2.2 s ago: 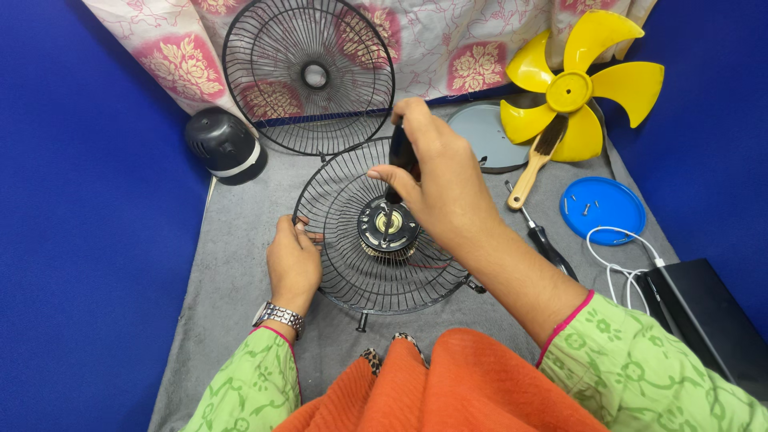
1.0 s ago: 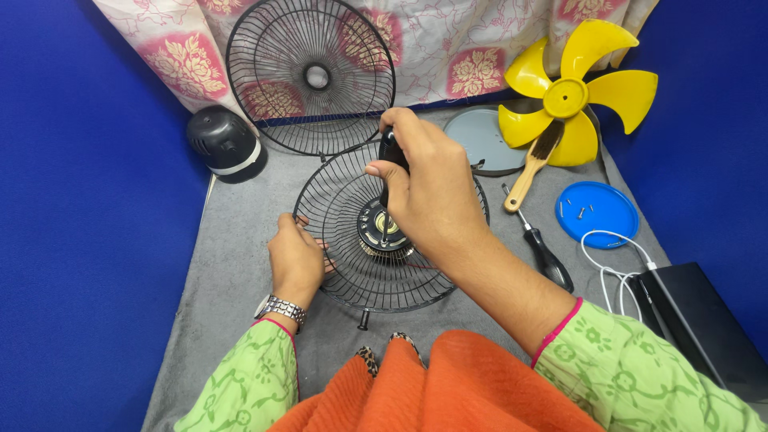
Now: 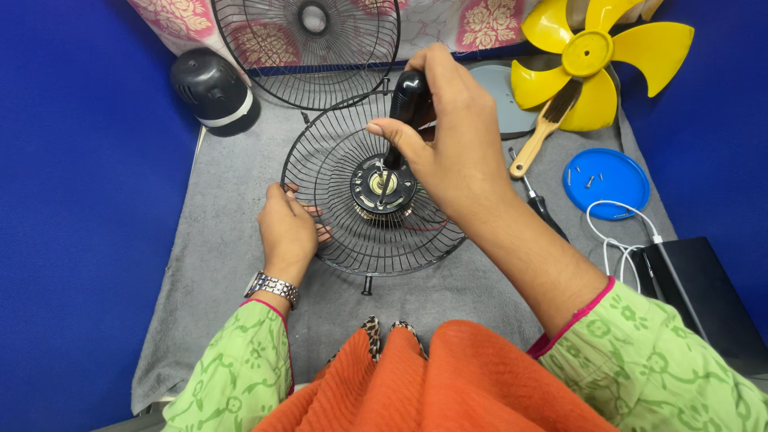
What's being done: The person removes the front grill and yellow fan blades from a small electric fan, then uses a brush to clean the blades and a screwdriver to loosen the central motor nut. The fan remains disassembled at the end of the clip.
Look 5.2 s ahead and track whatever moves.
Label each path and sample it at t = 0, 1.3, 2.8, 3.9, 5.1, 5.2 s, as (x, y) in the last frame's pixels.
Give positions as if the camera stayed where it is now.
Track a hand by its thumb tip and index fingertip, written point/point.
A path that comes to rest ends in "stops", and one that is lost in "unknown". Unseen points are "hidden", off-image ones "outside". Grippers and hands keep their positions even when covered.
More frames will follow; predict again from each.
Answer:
black-handled screwdriver: (400, 130) (388, 132) (384, 141) (429, 123) (457, 131) (446, 134)
left hand: (294, 192)/(300, 191) (295, 197)/(298, 193) (296, 200)/(298, 199) (333, 192)/(327, 171) (355, 195)/(355, 181) (339, 196)/(331, 164)
right hand: (374, 122)/(416, 73) (352, 122)/(391, 73) (367, 133)/(368, 71) (420, 96)/(446, 75) (455, 103)/(480, 80) (440, 113)/(465, 87)

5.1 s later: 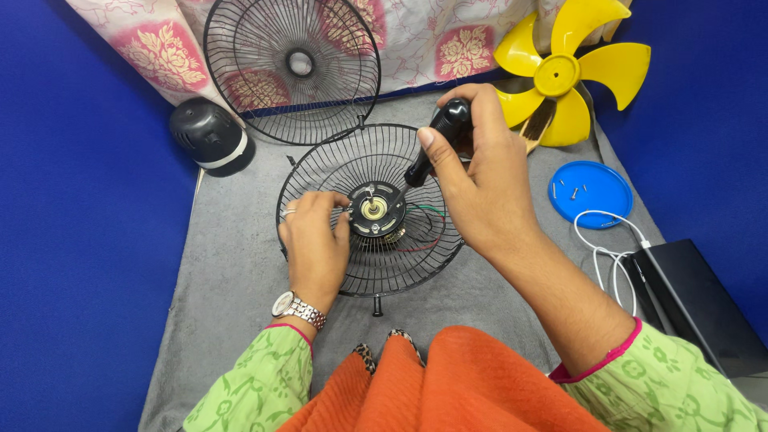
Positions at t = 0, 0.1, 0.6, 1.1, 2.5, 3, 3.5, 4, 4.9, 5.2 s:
black-handled screwdriver: (430, 156) (420, 159) (399, 169) (400, 165) (432, 152) (425, 152) (424, 153) (421, 155) (399, 154) (387, 150)
left hand: (344, 219)/(343, 205) (328, 221)/(319, 191) (319, 238)/(289, 193) (320, 237)/(295, 192) (322, 232)/(308, 184) (324, 230)/(309, 183) (324, 231)/(309, 183) (324, 231)/(310, 184) stops
right hand: (425, 131)/(446, 109) (412, 141)/(433, 116) (388, 156)/(404, 125) (388, 162)/(403, 111) (442, 159)/(464, 123) (432, 162)/(458, 120) (429, 163)/(457, 121) (426, 161)/(456, 117) (391, 162)/(405, 115) (382, 165)/(378, 117)

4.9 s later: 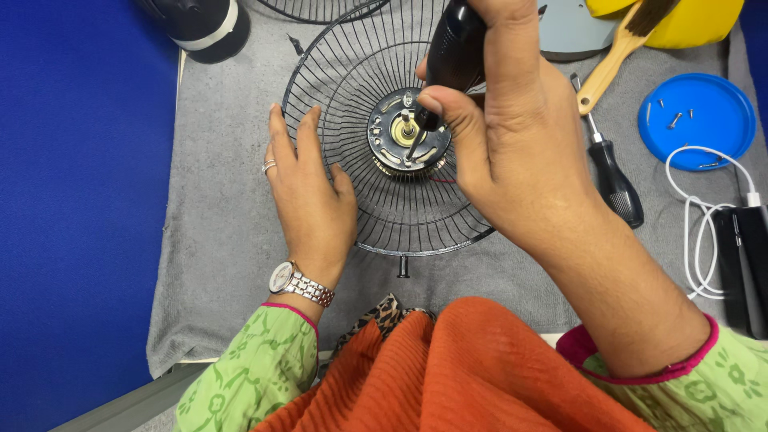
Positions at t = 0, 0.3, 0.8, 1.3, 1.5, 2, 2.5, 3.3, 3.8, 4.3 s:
black-handled screwdriver: (444, 78) (425, 73) (411, 91) (418, 135) (417, 131) (408, 121) (401, 120) (391, 101) (403, 116) (398, 101)
black rear fan grill with motor: (407, 130) (405, 134) (406, 142) (413, 154) (409, 151) (403, 147) stops
left hand: (333, 171)/(310, 106) (334, 174)/(313, 109) (337, 169)/(306, 114) (312, 148)/(287, 113) (300, 151)/(298, 125) (303, 163)/(291, 122) (302, 167)/(290, 120) (299, 150)/(292, 114) (309, 154)/(315, 132) (303, 157)/(313, 131)
right hand: (430, 88)/outside (413, 96)/(412, 4) (409, 100)/outside (408, 126)/(382, 53) (403, 122)/(386, 59) (399, 113)/(377, 60) (380, 114)/(375, 61) (356, 61)/outside (396, 123)/(357, 49) (413, 104)/(363, 30)

